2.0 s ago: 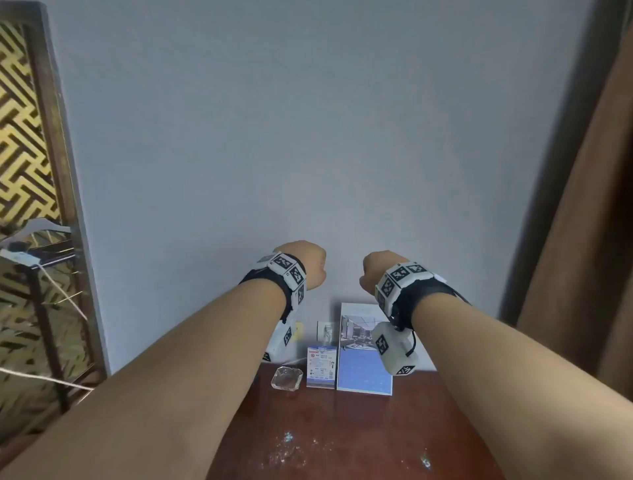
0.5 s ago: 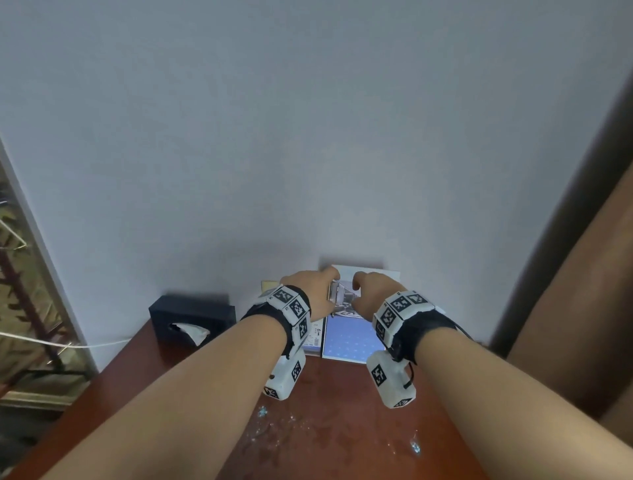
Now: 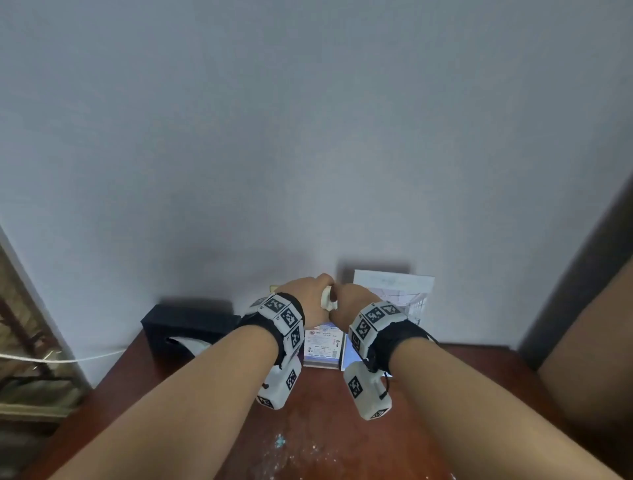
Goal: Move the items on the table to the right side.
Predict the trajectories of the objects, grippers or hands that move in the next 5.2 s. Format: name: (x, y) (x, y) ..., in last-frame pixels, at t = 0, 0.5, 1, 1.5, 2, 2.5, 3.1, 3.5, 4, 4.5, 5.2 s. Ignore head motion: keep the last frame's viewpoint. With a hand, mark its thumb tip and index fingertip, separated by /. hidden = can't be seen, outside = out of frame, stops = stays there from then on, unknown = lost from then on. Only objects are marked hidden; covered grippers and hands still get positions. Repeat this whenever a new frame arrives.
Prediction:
dark navy tissue box: (190, 332) (190, 332) (200, 331) (202, 335) (219, 346) (357, 391) (522, 367) (531, 356) (539, 346) (557, 325) (583, 388)
large blue and white desk calendar: (391, 307) (391, 307) (391, 307) (391, 307) (391, 307) (391, 307) (391, 307) (391, 307) (391, 307) (391, 307) (397, 325)
left hand: (326, 310)/(330, 284) (242, 331)/(254, 296) (183, 330)/(191, 303) (166, 334)/(177, 311) (179, 343)/(193, 318) (326, 398)/(340, 351) (507, 391)/(510, 347) (536, 405)/(525, 384) (544, 400)/(529, 361) (516, 357)/(512, 317) (396, 291)/(397, 255)
right hand: (332, 309)/(330, 297) (268, 333)/(270, 307) (218, 340)/(224, 312) (218, 345)/(228, 320) (238, 368)/(240, 331) (367, 423)/(369, 375) (522, 395)/(540, 363) (535, 382)/(544, 357) (534, 367)/(547, 353) (515, 333)/(516, 317) (421, 293)/(419, 262)

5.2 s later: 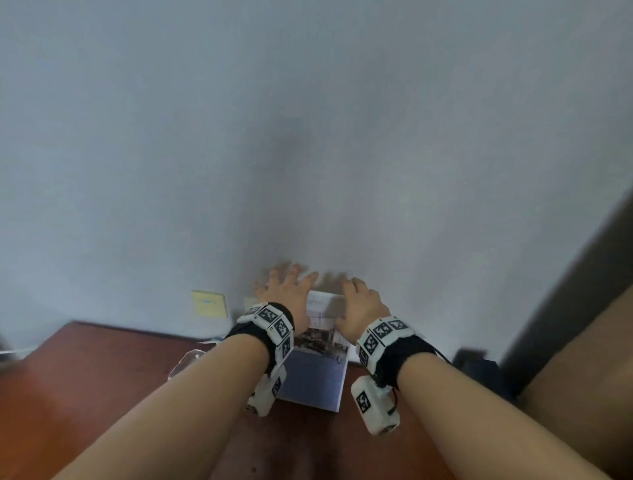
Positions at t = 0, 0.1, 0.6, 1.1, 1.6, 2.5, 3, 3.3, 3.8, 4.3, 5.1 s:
large blue and white desk calendar: (316, 351) (312, 353) (323, 350) (405, 378) (452, 372) (456, 354) (451, 353) (456, 363) (447, 373) stops
small acrylic sign holder with printed card: (241, 361) (241, 361) (241, 361) (241, 361) (241, 361) (241, 361) (241, 361) (241, 361) (241, 361) (241, 361) (229, 359)
clear glass ashtray: (186, 364) (186, 364) (186, 364) (186, 364) (186, 364) (186, 364) (186, 364) (186, 364) (186, 364) (186, 364) (209, 365)
left hand: (306, 313)/(317, 269) (300, 314)/(306, 271) (312, 324)/(317, 282) (391, 342)/(408, 298) (444, 382)/(466, 329) (492, 414)/(472, 344) (486, 402)/(467, 341) (491, 397)/(473, 322) (386, 355)/(369, 297) (252, 347)/(244, 300) (212, 376)/(202, 341)
right hand: (337, 319)/(344, 279) (324, 314)/(329, 274) (336, 305)/(336, 293) (432, 325)/(428, 321) (490, 332)/(493, 332) (485, 384)/(487, 355) (492, 383)/(491, 349) (491, 380)/(498, 318) (382, 340)/(379, 293) (247, 341)/(251, 302) (232, 342)/(236, 343)

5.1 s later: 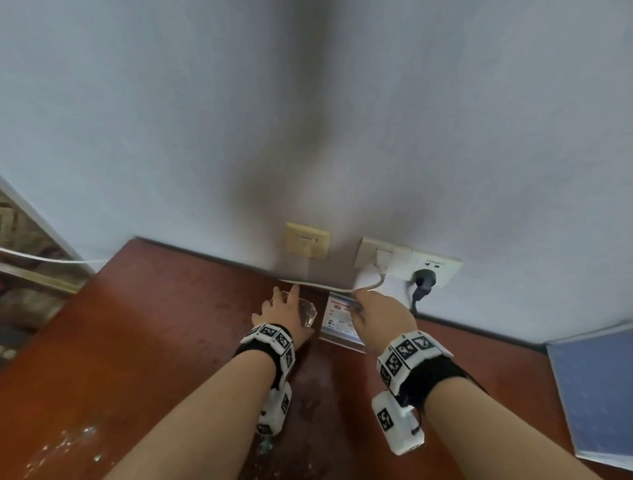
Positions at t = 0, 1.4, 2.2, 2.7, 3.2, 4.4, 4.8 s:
small acrylic sign holder with printed card: (342, 321) outside outside outside outside outside outside
clear glass ashtray: (300, 311) outside outside outside outside outside outside
left hand: (313, 331)/(294, 284) outside/(599, 451) outside outside outside outside/(606, 472) outside/(400, 451)
right hand: (351, 302)/(353, 302) outside outside outside outside outside outside/(424, 479)

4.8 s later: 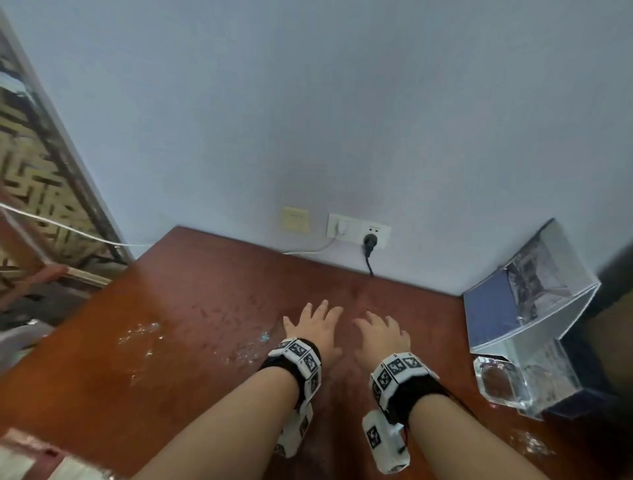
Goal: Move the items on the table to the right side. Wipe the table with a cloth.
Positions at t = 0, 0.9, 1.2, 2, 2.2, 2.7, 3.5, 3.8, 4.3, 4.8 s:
green cloth: hidden (16, 369) (16, 369) (16, 369) (16, 369) (16, 369) outside outside (132, 252) (207, 258)
left hand: (339, 348)/(337, 305) (51, 345)/(48, 308) (3, 328)/outside outside outside (12, 381)/(0, 363) outside outside/(0, 290) (112, 249)/(119, 231) (185, 250)/(194, 227)
right hand: (351, 344)/(349, 317) (56, 341)/(53, 299) (14, 324)/(6, 292) (1, 344)/(1, 326) (15, 351)/(14, 336) (26, 360)/(33, 348) outside outside (145, 248)/(153, 241) (218, 262)/(234, 249)

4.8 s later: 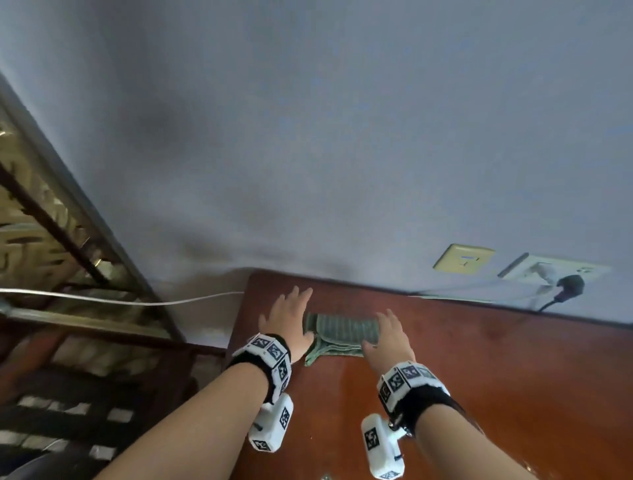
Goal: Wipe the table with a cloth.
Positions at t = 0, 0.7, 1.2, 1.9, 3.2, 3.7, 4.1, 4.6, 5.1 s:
green cloth: (342, 335) (321, 297) (283, 291) (289, 317) (284, 319) (246, 413) (293, 298) (286, 303) (244, 414)
left hand: (308, 328)/(308, 286) (253, 362)/(247, 325) (250, 362)/(249, 328) (250, 392)/(227, 334) (234, 416)/(213, 355) (229, 455)/(216, 375) (235, 422)/(217, 358) (240, 418)/(221, 359) (235, 460)/(219, 385)
right hand: (365, 340)/(375, 311) (321, 303)/(321, 283) (269, 307)/(270, 279) (307, 319)/(288, 299) (278, 336)/(280, 303) (268, 417)/(230, 403) (307, 305)/(295, 281) (273, 332)/(276, 298) (246, 440)/(215, 426)

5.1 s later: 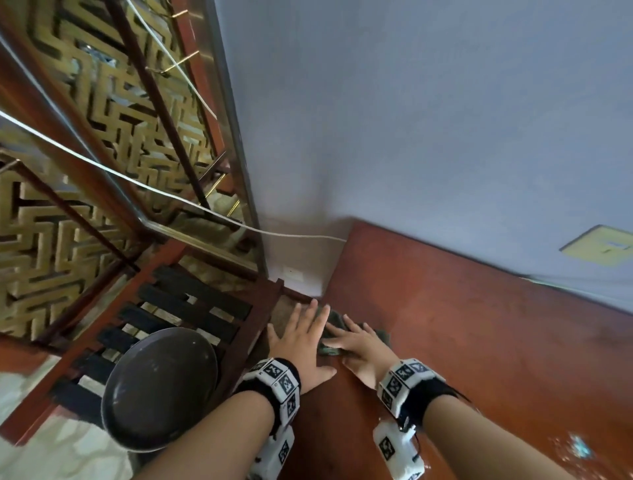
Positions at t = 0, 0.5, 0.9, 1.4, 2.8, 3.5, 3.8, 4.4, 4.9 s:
green cloth: (343, 335) (361, 347) (356, 328) (356, 303) (349, 398) (326, 384) (336, 464) (333, 387) outside
left hand: (334, 366)/(327, 304) (372, 335)/(382, 309) (379, 338)/(386, 305) (375, 317)/(388, 297) (332, 417)/(363, 393) (330, 410)/(335, 367) (308, 477)/(348, 457) (331, 410)/(350, 381) outside
right hand: (344, 354)/(319, 336) (441, 329)/(455, 304) (431, 335)/(452, 305) (432, 336)/(453, 306) (412, 368)/(431, 334) (406, 378)/(425, 342) (411, 384)/(425, 345) (411, 381)/(424, 344) (415, 388)/(425, 353)

